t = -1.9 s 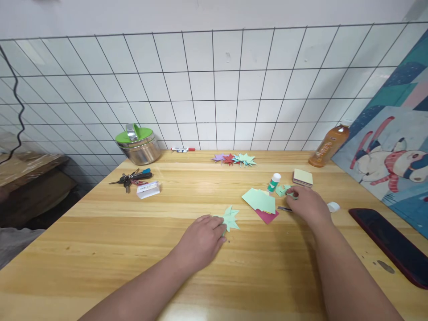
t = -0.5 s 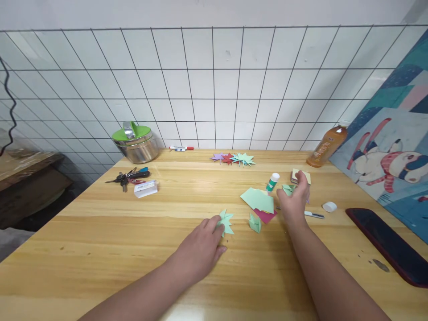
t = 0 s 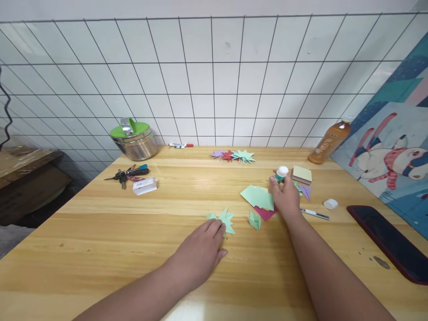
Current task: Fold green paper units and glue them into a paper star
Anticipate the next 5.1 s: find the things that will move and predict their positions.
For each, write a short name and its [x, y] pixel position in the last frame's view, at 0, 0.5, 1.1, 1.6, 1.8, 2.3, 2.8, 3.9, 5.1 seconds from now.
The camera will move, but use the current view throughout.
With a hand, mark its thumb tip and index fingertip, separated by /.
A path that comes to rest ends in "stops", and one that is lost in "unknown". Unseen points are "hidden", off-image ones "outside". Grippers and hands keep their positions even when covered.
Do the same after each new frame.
green and white glue stick: [280, 176] [252, 194] [238, 209] [232, 211] [232, 209] [236, 205] [235, 208] [292, 176] [285, 182]
left hand: [226, 251]/[229, 229] [216, 235]/[217, 217] [235, 263]/[230, 229] [238, 266]/[230, 229] [238, 267]/[229, 230] [238, 268]/[229, 232] [240, 267]/[232, 231] stops
right hand: [273, 179]/[274, 175] [252, 191]/[252, 192] [233, 206]/[236, 209] [224, 211]/[232, 212] [225, 209]/[233, 210] [229, 205]/[236, 206] [229, 209]/[234, 210] [286, 177]/[292, 171] [267, 220]/[262, 223]

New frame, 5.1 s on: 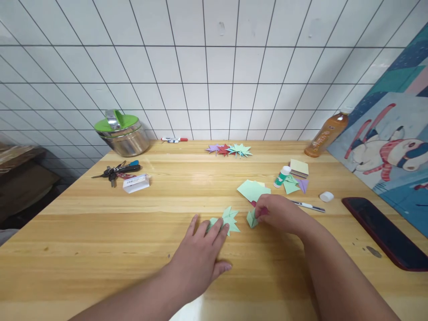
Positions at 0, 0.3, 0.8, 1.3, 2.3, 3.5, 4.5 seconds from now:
folded green paper unit: [251, 218] [238, 206] [243, 199] [241, 210] [235, 220] stops
left hand: [235, 264]/[231, 228] [229, 253]/[233, 229] [217, 233]/[227, 224] [229, 249]/[234, 231] [231, 253]/[235, 228] stops
right hand: [264, 215]/[259, 218] [246, 210]/[246, 209] [245, 209]/[241, 196] [237, 206]/[240, 206] [236, 213]/[238, 214] stops

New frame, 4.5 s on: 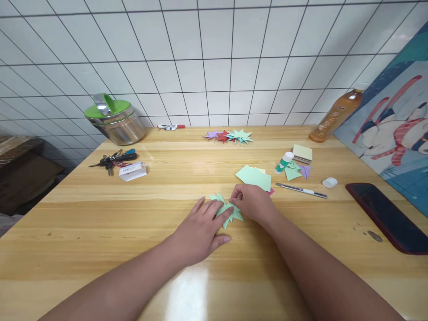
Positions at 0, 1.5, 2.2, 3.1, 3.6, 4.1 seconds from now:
green paper star: [227, 210] [229, 212] [228, 212] [222, 212] [222, 212] [220, 217]
left hand: [230, 238]/[234, 212] [228, 237]/[235, 210] [229, 238]/[233, 209] [206, 201]/[202, 177] [203, 192]/[201, 175] [199, 187]/[202, 176]
right hand: [233, 199]/[235, 201] [237, 201]/[234, 200] [237, 205]/[233, 206] [235, 194]/[231, 190] [225, 198]/[223, 188] [220, 205]/[220, 203]

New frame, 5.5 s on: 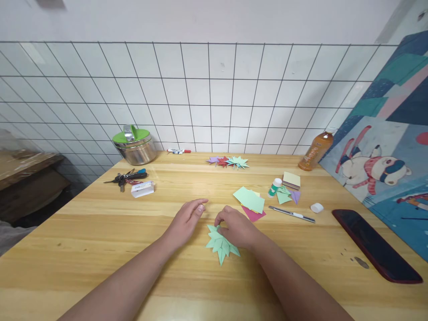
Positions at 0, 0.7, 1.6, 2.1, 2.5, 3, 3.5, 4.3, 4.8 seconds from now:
green paper star: [221, 243] [219, 211] [212, 207] [215, 208] [211, 208] [212, 213] [212, 213] [215, 215] [217, 217]
left hand: [203, 207]/[208, 201] [213, 221]/[212, 203] [213, 215]/[210, 208] [212, 213]/[207, 201] [212, 214]/[206, 208] [213, 219]/[207, 210] [211, 222]/[210, 203] [207, 215]/[204, 197] [225, 259]/[228, 224]
right hand: [222, 230]/[216, 227] [224, 205]/[228, 203] [218, 212]/[219, 203] [222, 206]/[222, 207] [222, 207]/[221, 201] [226, 207]/[225, 193] [213, 227]/[207, 220] [221, 216]/[225, 217] [238, 215]/[228, 203]

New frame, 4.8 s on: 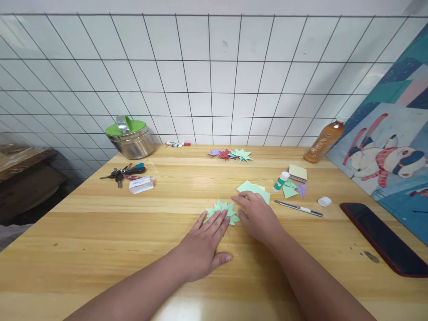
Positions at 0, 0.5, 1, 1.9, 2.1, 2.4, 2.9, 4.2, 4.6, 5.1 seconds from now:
green paper star: [222, 213] [222, 212] [218, 204] [213, 194] stops
folded green paper unit: [290, 192] [290, 192] [290, 192] [290, 192] [290, 192] [290, 192] [289, 190] [218, 214] [217, 211] [218, 210]
left hand: [232, 256]/[233, 220] [233, 259]/[233, 220] [228, 241]/[227, 209] [223, 227]/[222, 201] [222, 225]/[221, 199] [220, 225]/[221, 198] [217, 223]/[222, 204] [217, 213]/[216, 224] [214, 214]/[213, 223] [212, 210]/[214, 219]
right hand: [243, 210]/[232, 198] [256, 219]/[234, 202] [248, 214]/[229, 201] [255, 202]/[257, 200] [284, 191]/[286, 201] [297, 192]/[300, 198] [293, 192]/[296, 196] [219, 207]/[223, 213] stops

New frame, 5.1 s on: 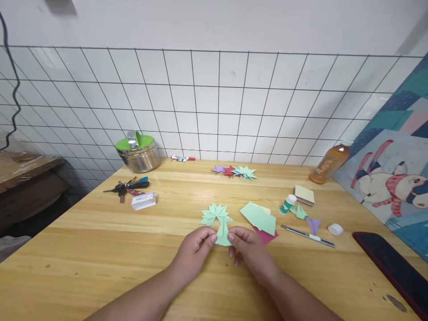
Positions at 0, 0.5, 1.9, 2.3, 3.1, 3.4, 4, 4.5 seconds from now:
folded green paper unit: [223, 235] [225, 243] [218, 249] [217, 238] [218, 234] [223, 238] stops
left hand: [216, 235]/[217, 244] [221, 244]/[223, 243] [209, 250]/[218, 243] [221, 235]/[222, 235] [218, 233]/[222, 232] [219, 240]/[224, 236] [225, 241]/[225, 244] [224, 240]/[225, 246]
right hand: [227, 233]/[225, 238] [224, 253]/[228, 242] [229, 248]/[218, 239] [237, 249]/[219, 236] [228, 243]/[228, 244] [230, 232]/[236, 237] [231, 231]/[231, 235] [231, 231]/[232, 236]

